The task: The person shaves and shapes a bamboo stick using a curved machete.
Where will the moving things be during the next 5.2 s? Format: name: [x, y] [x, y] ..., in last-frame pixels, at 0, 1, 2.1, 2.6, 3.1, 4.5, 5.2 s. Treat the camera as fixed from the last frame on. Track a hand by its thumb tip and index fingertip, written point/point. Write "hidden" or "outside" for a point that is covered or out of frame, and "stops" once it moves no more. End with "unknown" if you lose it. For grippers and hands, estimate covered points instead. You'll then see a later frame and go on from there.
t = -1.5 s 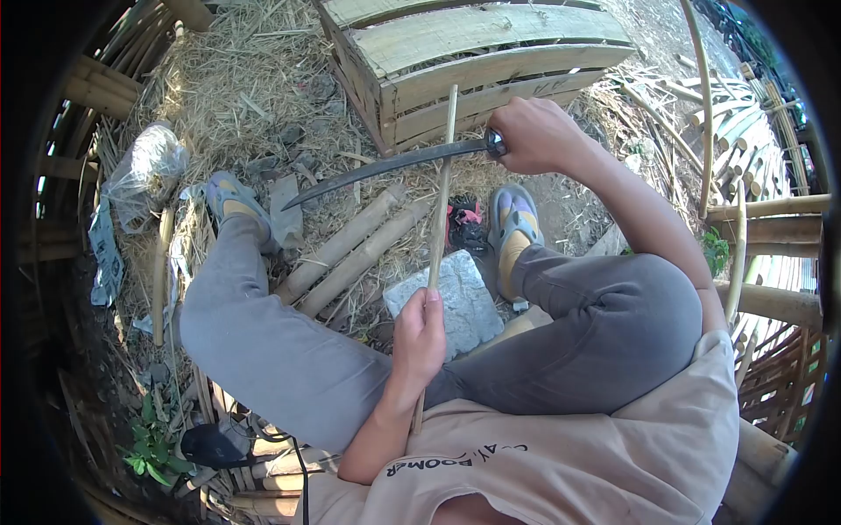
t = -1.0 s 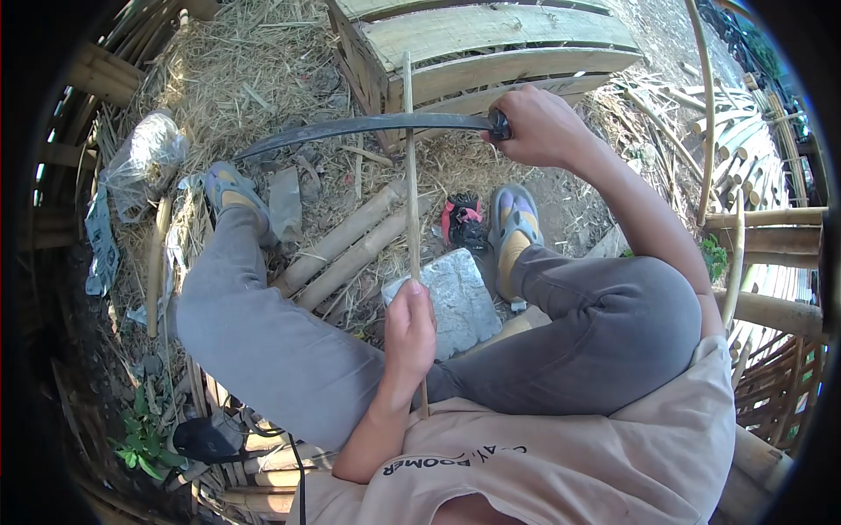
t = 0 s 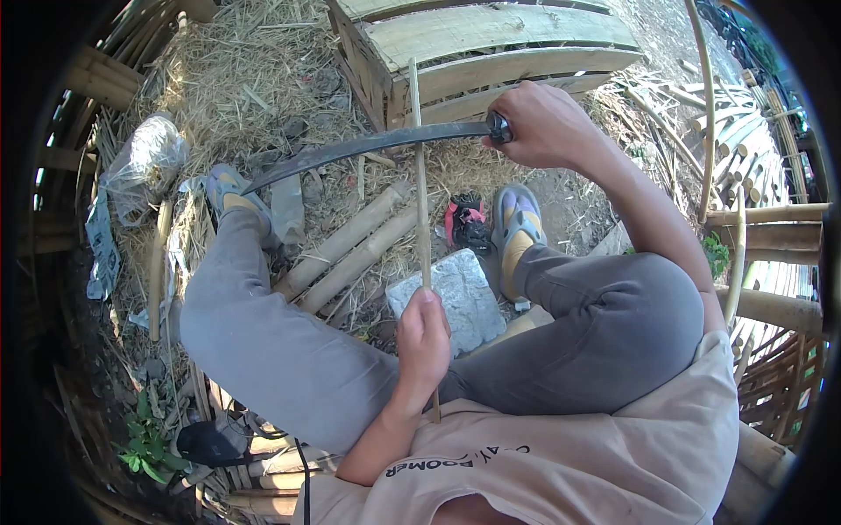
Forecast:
curved machete: [390, 138] [371, 149] [374, 140] [395, 106] [378, 173] [384, 193] [382, 189]
thin bamboo stick: [424, 240] [432, 242] [434, 240] [432, 245] [437, 242] [442, 238] [442, 237]
left hand: [426, 292]/[440, 318] [431, 288]/[444, 313] [432, 292]/[445, 309] [433, 286]/[441, 309] [433, 286]/[449, 305] [440, 288]/[453, 305] [440, 292]/[455, 313]
right hand: [506, 139]/[510, 129] [474, 158]/[493, 150] [498, 147]/[491, 131] [514, 123]/[512, 109] [493, 165]/[490, 153] [497, 154]/[493, 146] [494, 159]/[493, 142]

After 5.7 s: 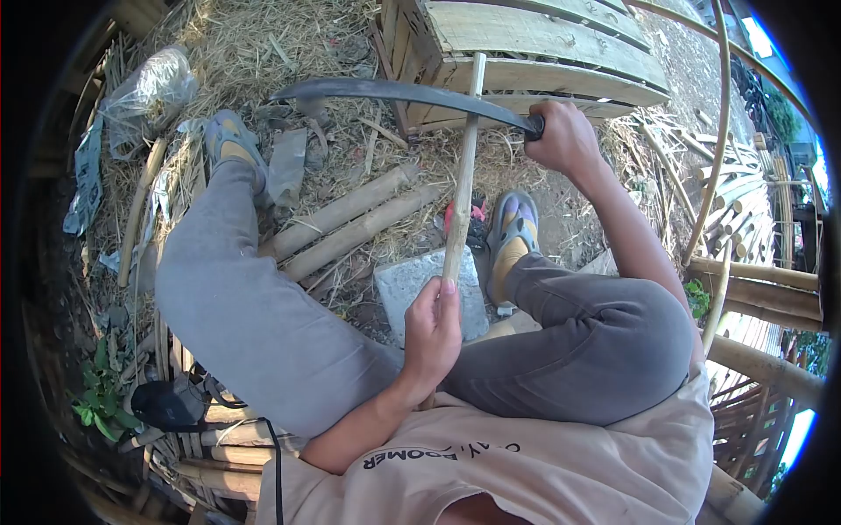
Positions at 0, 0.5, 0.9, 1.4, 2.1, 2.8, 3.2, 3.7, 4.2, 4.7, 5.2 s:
curved machete: [420, 94] [407, 128] [446, 71] [402, 132] [399, 139] [394, 122] [469, 49] [449, 45] [386, 126] [408, 78] [420, 67]
left hand: [448, 281]/[457, 303] [446, 280]/[457, 302] [451, 286]/[455, 307] [451, 284]/[455, 306] [464, 287]/[454, 301] [467, 294]/[454, 301] [468, 295]/[454, 304] [465, 297]/[453, 294] [455, 304]/[436, 281] [460, 304]/[438, 286] [445, 298]/[437, 289]
right hand: [535, 137]/[537, 126] [529, 152]/[528, 140] [546, 126]/[548, 121] [525, 150]/[524, 139] [524, 150]/[524, 137] [524, 139]/[520, 123] [552, 113]/[554, 106] [525, 123]/[539, 125] [520, 139]/[515, 126] [525, 120]/[524, 110] [536, 112]/[536, 104]

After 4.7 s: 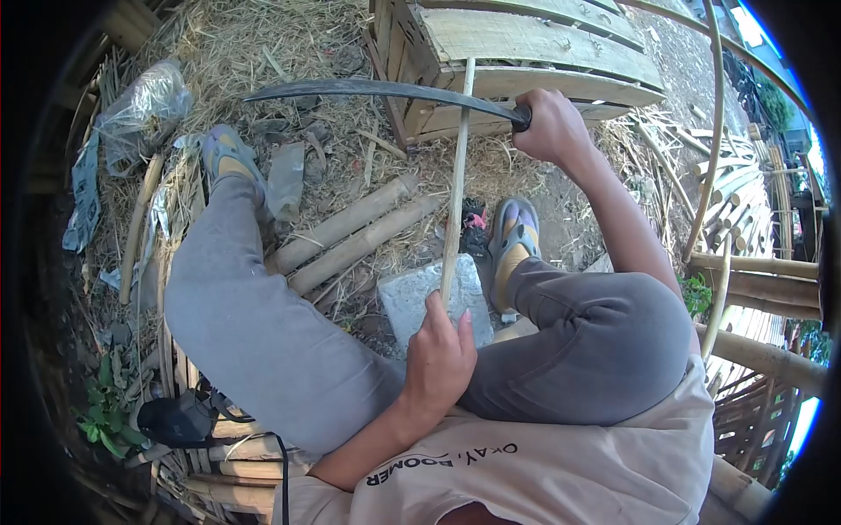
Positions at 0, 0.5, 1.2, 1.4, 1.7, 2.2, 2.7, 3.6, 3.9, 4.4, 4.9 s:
curved machete: [405, 89] [417, 78] [425, 71] [421, 78] [406, 137] [410, 104] [443, 55] [444, 50] [390, 102] [439, 55] [412, 81]
thin bamboo stick: [452, 240] [452, 240] [445, 245] stops
left hand: [466, 316]/[443, 299] [450, 310]/[442, 302] [441, 310]/[433, 297] [437, 306]/[434, 301] [444, 310]/[437, 298] [441, 311]/[434, 301] [441, 311]/[432, 302] [436, 310]/[432, 304] stops
right hand: [524, 128]/[522, 118] [534, 119]/[534, 111] [536, 126]/[531, 114] [534, 127]/[530, 114] [532, 143]/[528, 125] [532, 140]/[525, 126] [538, 127]/[537, 123] [526, 123]/[533, 121] [512, 148]/[510, 140] [540, 120]/[538, 113] [524, 143]/[522, 137]

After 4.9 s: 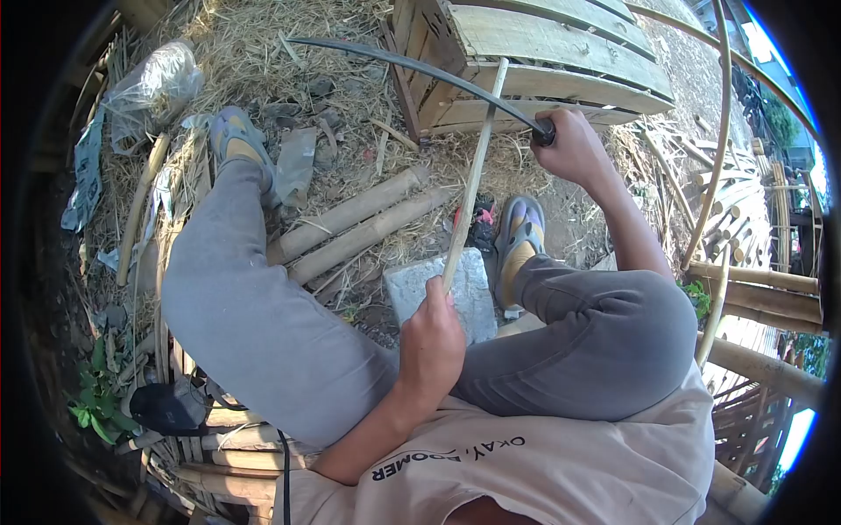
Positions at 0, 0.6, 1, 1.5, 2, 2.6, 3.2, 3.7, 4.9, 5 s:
curved machete: [436, 72] [448, 58] [436, 90] [455, 81] [463, 90] [462, 78] [460, 81] [444, 77] [442, 58] [421, 94]
thin bamboo stick: [459, 236] [454, 245] [469, 254] [485, 273] [482, 265] [477, 255] stops
left hand: [449, 297]/[445, 288] [447, 298]/[444, 291] [464, 300]/[462, 300] [468, 297]/[476, 330] [470, 295]/[475, 328] [464, 279]/[467, 316] [461, 282]/[472, 314] [467, 282]/[471, 315] stops
right hand: [543, 140]/[539, 135] [548, 125]/[547, 118] [542, 132]/[558, 127] [570, 128]/[581, 121] [576, 144]/[589, 137] [556, 134]/[575, 132] [552, 134]/[573, 131] [557, 130]/[564, 125] [541, 128]/[554, 127] [535, 130]/[544, 124]

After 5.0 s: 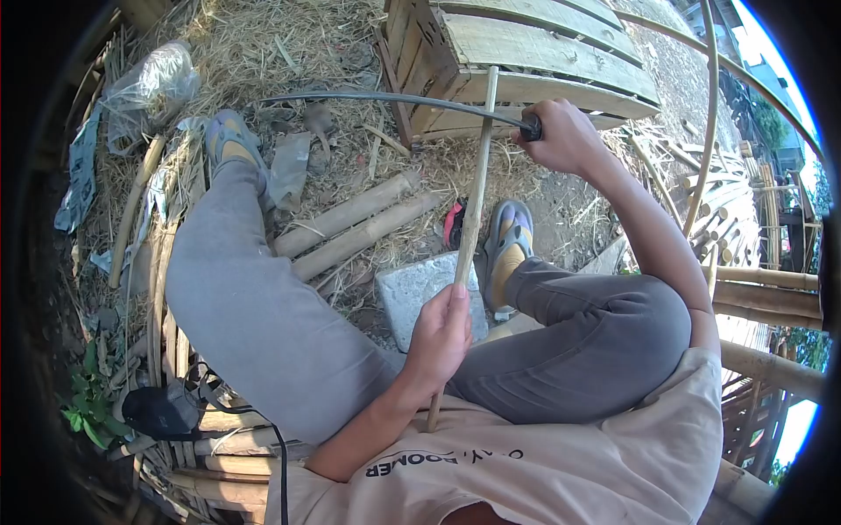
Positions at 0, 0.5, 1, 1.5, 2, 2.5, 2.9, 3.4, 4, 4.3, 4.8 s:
curved machete: [415, 100] [437, 77] [434, 83] [429, 78] [402, 95] [409, 90] [409, 97] [401, 84] [425, 58] [425, 63] [422, 71]
right hand: [524, 134]/[532, 129] [549, 119]/[545, 111] [550, 122]/[547, 116] [542, 118]/[540, 109] [533, 132]/[536, 128] [535, 127]/[538, 123] [529, 126]/[529, 120] [531, 119]/[533, 115] [537, 107]/[533, 101] [539, 110]/[540, 109] [539, 115]/[539, 109]

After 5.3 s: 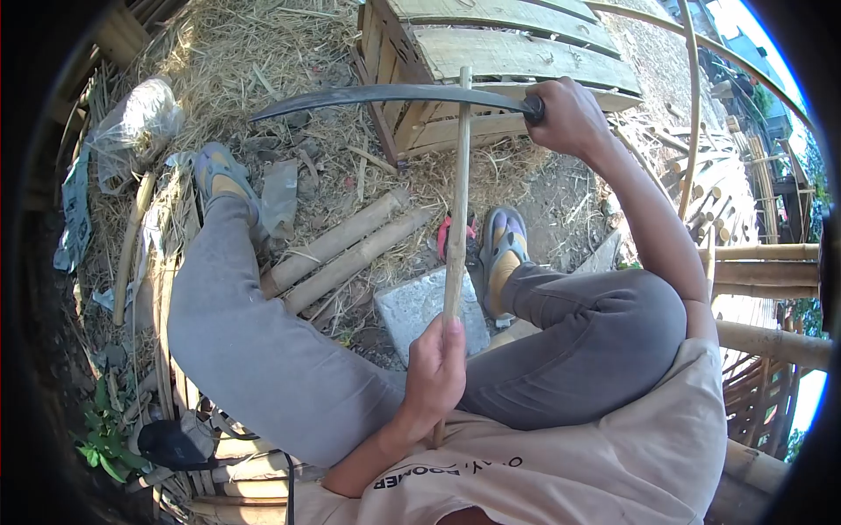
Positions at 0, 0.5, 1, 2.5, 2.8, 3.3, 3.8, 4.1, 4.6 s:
curved machete: [410, 92] [394, 147] [415, 51] [428, 39] [434, 40] [425, 66] [492, 14] [470, 8] [409, 81]
thin bamboo stick: [456, 257] [456, 247] [454, 249] [468, 250] [465, 257] [472, 254] [485, 235] [458, 247] [481, 250]
left hand: [455, 318]/[462, 338] [459, 324]/[464, 348] [460, 324]/[466, 345] [467, 321]/[462, 336] [465, 321]/[461, 338] [471, 329]/[471, 341] [464, 330]/[471, 365] [450, 313]/[461, 350] [478, 331]/[479, 355]
right hand: [539, 119]/[536, 112] [536, 132]/[533, 124] [543, 103]/[548, 105] [555, 103]/[551, 93] [558, 98]/[554, 93] [565, 110]/[562, 109] [560, 105]/[572, 109] [545, 111]/[558, 115] [556, 123]/[553, 118]

